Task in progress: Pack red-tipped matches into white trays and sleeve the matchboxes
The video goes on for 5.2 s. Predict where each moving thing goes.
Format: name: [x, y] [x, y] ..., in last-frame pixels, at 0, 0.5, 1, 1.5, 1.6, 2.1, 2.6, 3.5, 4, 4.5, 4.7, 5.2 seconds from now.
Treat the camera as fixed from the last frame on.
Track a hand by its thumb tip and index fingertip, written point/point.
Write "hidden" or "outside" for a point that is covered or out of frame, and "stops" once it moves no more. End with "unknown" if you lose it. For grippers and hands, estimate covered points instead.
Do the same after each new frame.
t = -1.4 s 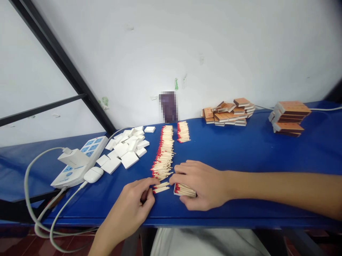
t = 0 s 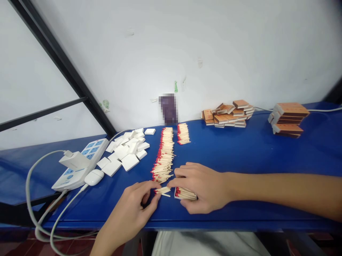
small bundle of red-tipped matches: [163, 191] [163, 193] [164, 193] [163, 193] [163, 193] [163, 194] [163, 195] [168, 194] [168, 192] [186, 191] stops
left hand: [160, 193]/[161, 188] [159, 195]/[162, 191] [159, 195]/[160, 198] [159, 195]/[161, 194] [159, 195]/[161, 193] [160, 195]/[161, 192] [161, 194]/[161, 199] [164, 195]/[163, 202] [165, 194]/[164, 199] [181, 194]/[183, 198] [179, 196]/[181, 201] [183, 192]/[182, 202]
right hand: [184, 204]/[170, 190] [184, 206]/[171, 195] [184, 207]/[170, 193] [184, 207]/[168, 193] [184, 207]/[170, 193] [184, 207]/[172, 195] [184, 207]/[171, 195] [188, 201]/[172, 182] [190, 200]/[177, 181] [190, 206]/[184, 183] [189, 206]/[183, 183] [189, 207]/[185, 187]

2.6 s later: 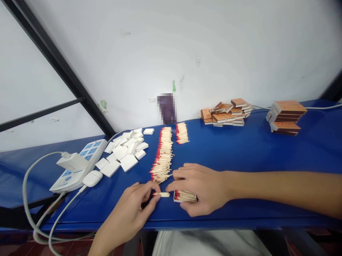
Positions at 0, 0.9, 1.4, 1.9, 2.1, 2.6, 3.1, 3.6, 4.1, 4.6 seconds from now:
white tray filled with matches: [184, 196] [188, 190] [187, 188] [187, 192] [187, 192] [186, 193] [185, 193] [182, 195] [178, 196] [179, 197]
small bundle of red-tipped matches: [162, 195] [167, 194] [167, 192] [185, 190] [185, 190] [186, 192] [184, 193] hidden hidden hidden
left hand: [160, 194]/[160, 198] [163, 195]/[162, 202] [164, 194]/[163, 198] [180, 193]/[181, 198] [178, 196]/[180, 201] [181, 192]/[181, 201] [180, 192]/[180, 201] [164, 199]/[166, 199] [164, 197]/[165, 195] [173, 203]/[174, 191]
right hand: [183, 206]/[170, 194] [187, 201]/[171, 182] [189, 199]/[175, 181] [189, 205]/[183, 182] [188, 205]/[182, 183] [188, 206]/[184, 186] [188, 208]/[182, 189] [187, 205]/[178, 192] [184, 208]/[172, 198] [184, 209]/[175, 199]

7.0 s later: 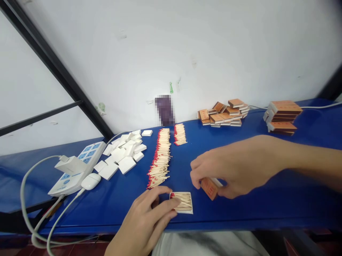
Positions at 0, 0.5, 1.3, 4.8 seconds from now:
orange matchbox sleeve: [212, 187] [216, 198] [196, 195] [209, 135]
left hand: [169, 211]/[179, 203] [171, 212]/[177, 193] [170, 209]/[174, 197] [137, 144]/[139, 139]
right hand: [225, 191]/[210, 193] [237, 212]/[200, 199] [207, 212]/[177, 191] [214, 139]/[210, 138]

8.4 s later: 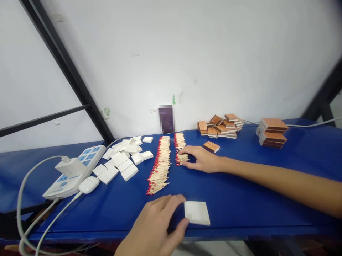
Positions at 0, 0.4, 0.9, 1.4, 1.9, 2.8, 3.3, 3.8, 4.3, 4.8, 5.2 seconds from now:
left hand: [182, 221]/[188, 205] [184, 219]/[190, 205] [188, 222]/[191, 198] [188, 223]/[191, 200] [189, 221]/[191, 200] stops
right hand: [183, 163]/[178, 157] [186, 161]/[180, 159] [189, 161]/[186, 160] [188, 163]/[186, 161] [189, 164]/[187, 165] [188, 160]/[182, 159] [187, 158]/[184, 156] [188, 160]/[185, 163] [189, 166]/[184, 165] [189, 164]/[183, 164] [192, 161]/[186, 159]

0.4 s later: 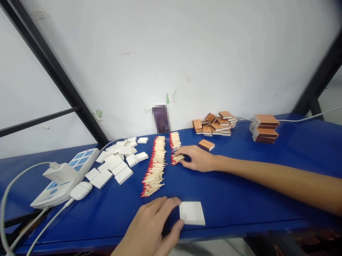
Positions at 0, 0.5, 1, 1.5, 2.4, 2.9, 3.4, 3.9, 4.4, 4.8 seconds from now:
left hand: [178, 221]/[184, 207] [182, 224]/[185, 199] [182, 225]/[185, 202] [183, 223]/[185, 201] stops
right hand: [180, 161]/[175, 159] [183, 162]/[180, 160] [183, 163]/[180, 162] [184, 165]/[181, 165] [182, 160]/[177, 160] [182, 158]/[178, 156] [183, 160]/[179, 164] [184, 166]/[179, 165] [183, 164]/[178, 164] [186, 161]/[181, 159]

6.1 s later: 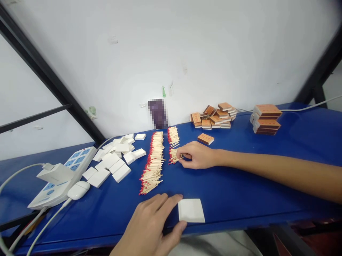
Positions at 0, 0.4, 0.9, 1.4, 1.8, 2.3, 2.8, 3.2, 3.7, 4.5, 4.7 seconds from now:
right hand: [182, 162]/[183, 164] [181, 166]/[182, 167] [182, 168]/[182, 169] [182, 167]/[184, 169] [181, 167]/[184, 169] [180, 169]/[178, 168] [181, 161]/[179, 164] [180, 161]/[178, 162] [181, 159]/[180, 160] [184, 161]/[183, 162] [184, 161]/[183, 163]

